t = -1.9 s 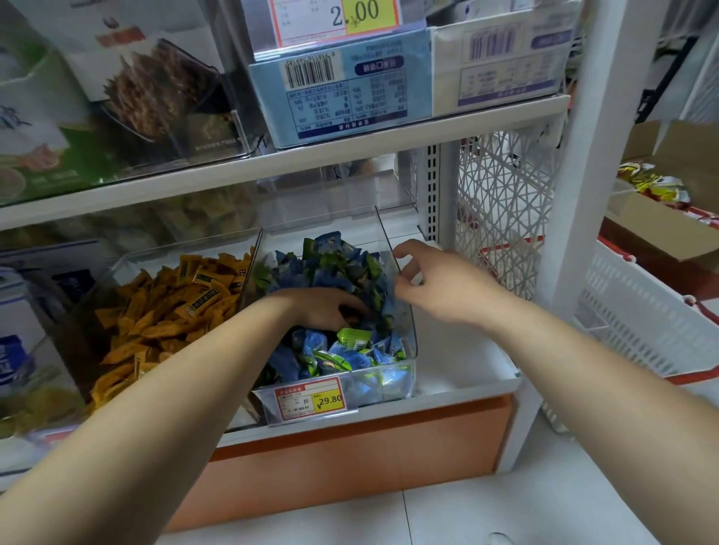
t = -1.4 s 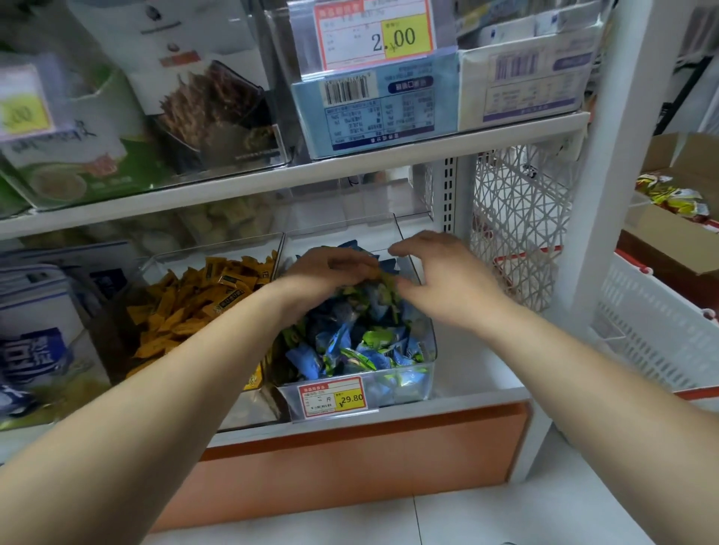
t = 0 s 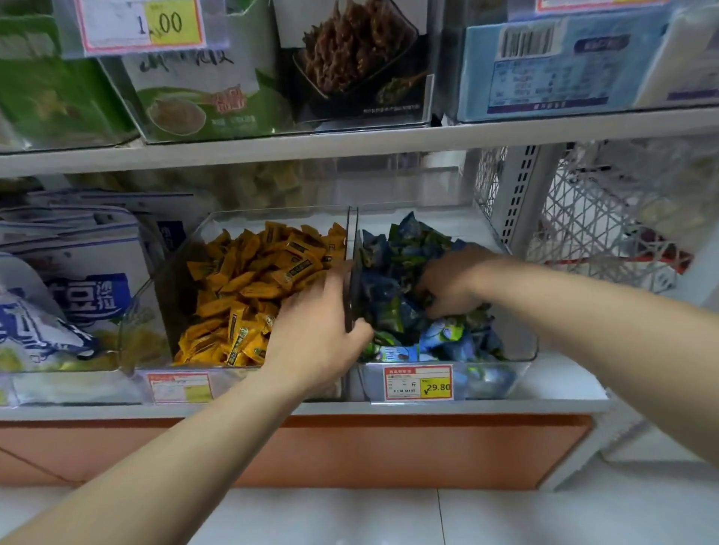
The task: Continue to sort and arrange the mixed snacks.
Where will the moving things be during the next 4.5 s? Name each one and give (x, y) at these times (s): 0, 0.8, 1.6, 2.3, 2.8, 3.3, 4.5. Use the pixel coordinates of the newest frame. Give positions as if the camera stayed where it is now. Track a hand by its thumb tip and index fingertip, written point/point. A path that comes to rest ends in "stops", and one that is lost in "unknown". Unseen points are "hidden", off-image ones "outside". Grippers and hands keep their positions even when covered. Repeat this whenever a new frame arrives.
left hand: (365, 316)/(350, 270) (359, 320)/(348, 259) (353, 324)/(344, 261) (353, 323)/(344, 261) (356, 323)/(343, 260) (357, 326)/(343, 259) (358, 332)/(347, 256)
right hand: (420, 317)/(419, 299) (392, 346)/(401, 287) (379, 344)/(383, 335) (373, 319)/(371, 301) (402, 263)/(419, 222) (384, 339)/(380, 335) (383, 353)/(371, 337)

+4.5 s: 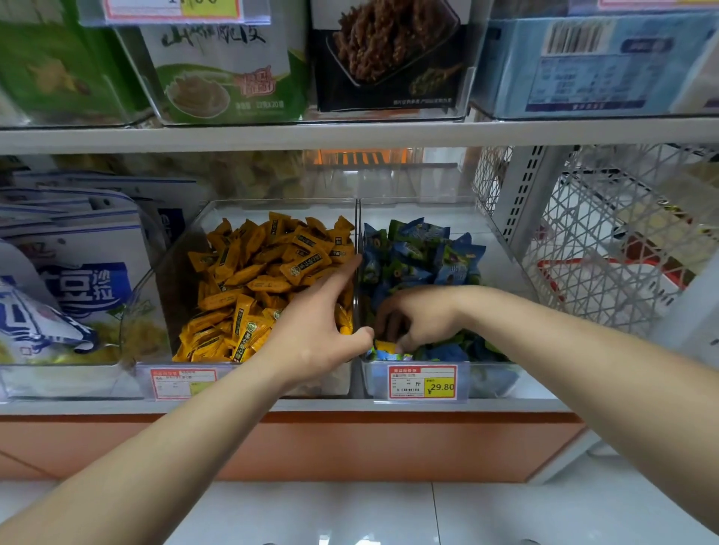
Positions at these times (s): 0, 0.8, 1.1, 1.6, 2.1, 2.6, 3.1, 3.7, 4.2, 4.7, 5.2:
small orange snack packet: hidden hidden hidden hidden hidden hidden hidden (378, 318) (383, 253) hidden hidden
left hand: (372, 330)/(361, 250) (321, 254)/(297, 219) (371, 302)/(356, 262) (368, 304)/(357, 261) (366, 302)/(356, 259) (369, 301)/(357, 260) (384, 285)/(376, 240) (306, 276)/(298, 248) (363, 256)/(343, 221) (339, 291)/(336, 267) (262, 276)/(237, 255)
right hand: (392, 350)/(378, 333) (373, 318)/(356, 306) (412, 319)/(408, 315) (379, 334)/(378, 332) (395, 306)/(386, 311) (403, 347)/(381, 343) (391, 285)/(383, 266) (374, 330)/(375, 317) (384, 251)/(384, 237) (385, 300)/(384, 280) (420, 282)/(418, 274)

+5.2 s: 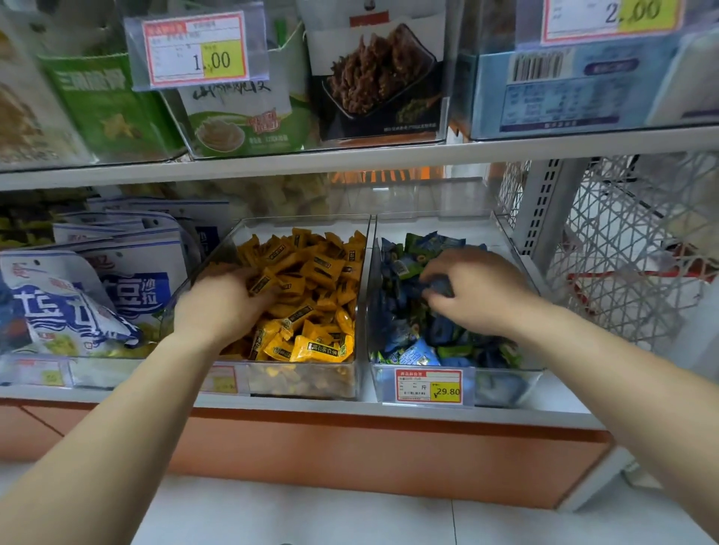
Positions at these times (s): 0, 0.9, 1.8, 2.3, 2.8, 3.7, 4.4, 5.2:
left hand: (280, 285)/(260, 267) (442, 287)/(414, 284) (462, 278)/(434, 265) (441, 309)/(446, 309) (465, 284)/(398, 255) (476, 265)/(459, 276) (521, 312)/(513, 271) (502, 319)/(490, 330)
right hand: (423, 291)/(423, 284) (490, 281)/(481, 253) (494, 278)/(480, 269) (496, 280)/(481, 271) (499, 277)/(482, 279) (502, 273)/(481, 272) (520, 275)/(522, 240) (531, 275)/(515, 270)

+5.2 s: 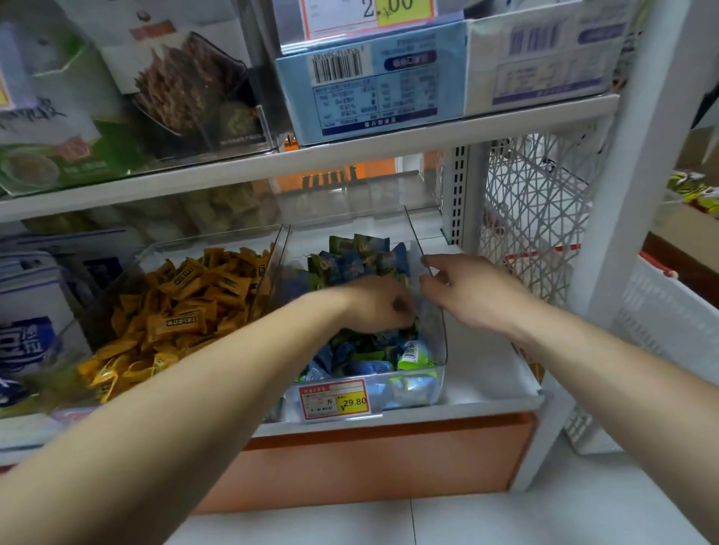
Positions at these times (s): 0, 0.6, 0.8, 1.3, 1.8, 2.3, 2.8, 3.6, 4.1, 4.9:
small orange snack packet: hidden hidden (382, 287) (355, 257) (230, 268) hidden hidden hidden hidden hidden
left hand: (410, 317)/(402, 329) (393, 346)/(402, 332) (394, 300)/(398, 285) (365, 276)/(363, 243) (246, 267)/(233, 257) (389, 316)/(397, 310) (385, 354)/(394, 323) (341, 326)/(361, 265) (378, 340)/(387, 314) (370, 332)/(382, 308)
right hand: (419, 272)/(415, 266) (413, 275)/(415, 274) (412, 275)/(422, 273) (368, 272)/(360, 251) (355, 273)/(356, 255) (407, 289)/(405, 245) (404, 287)/(392, 262) (400, 288)/(390, 258) (401, 290)/(394, 267) (402, 293)/(394, 267)

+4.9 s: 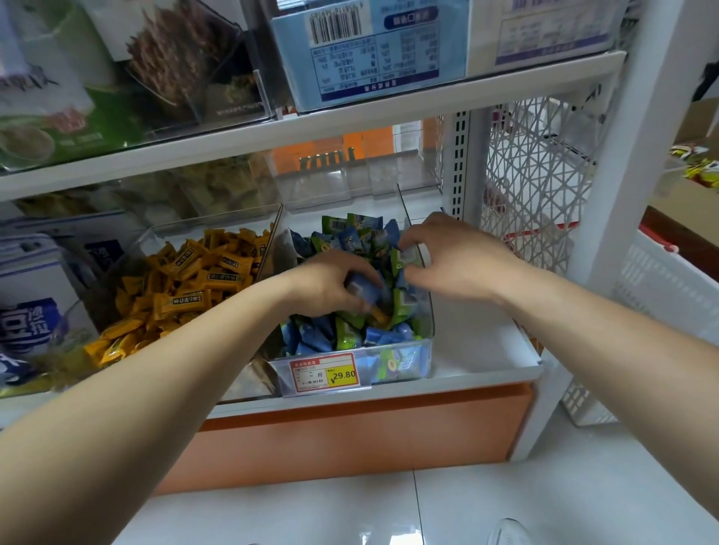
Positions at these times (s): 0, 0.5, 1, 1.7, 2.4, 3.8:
small orange snack packet: (376, 315) (371, 236) (222, 245) hidden hidden hidden
small blue and green snack packet: (363, 289) (324, 256) hidden hidden hidden hidden
left hand: (372, 307)/(383, 284) (334, 253)/(337, 214) (215, 248)/(206, 234) (268, 307)/(257, 282) (263, 307)/(255, 279) (243, 324)/(249, 276)
right hand: (404, 267)/(396, 243) (376, 238)/(364, 226) (310, 261)/(308, 243) (318, 318)/(316, 297) (279, 312)/(283, 291) (301, 335)/(314, 279)

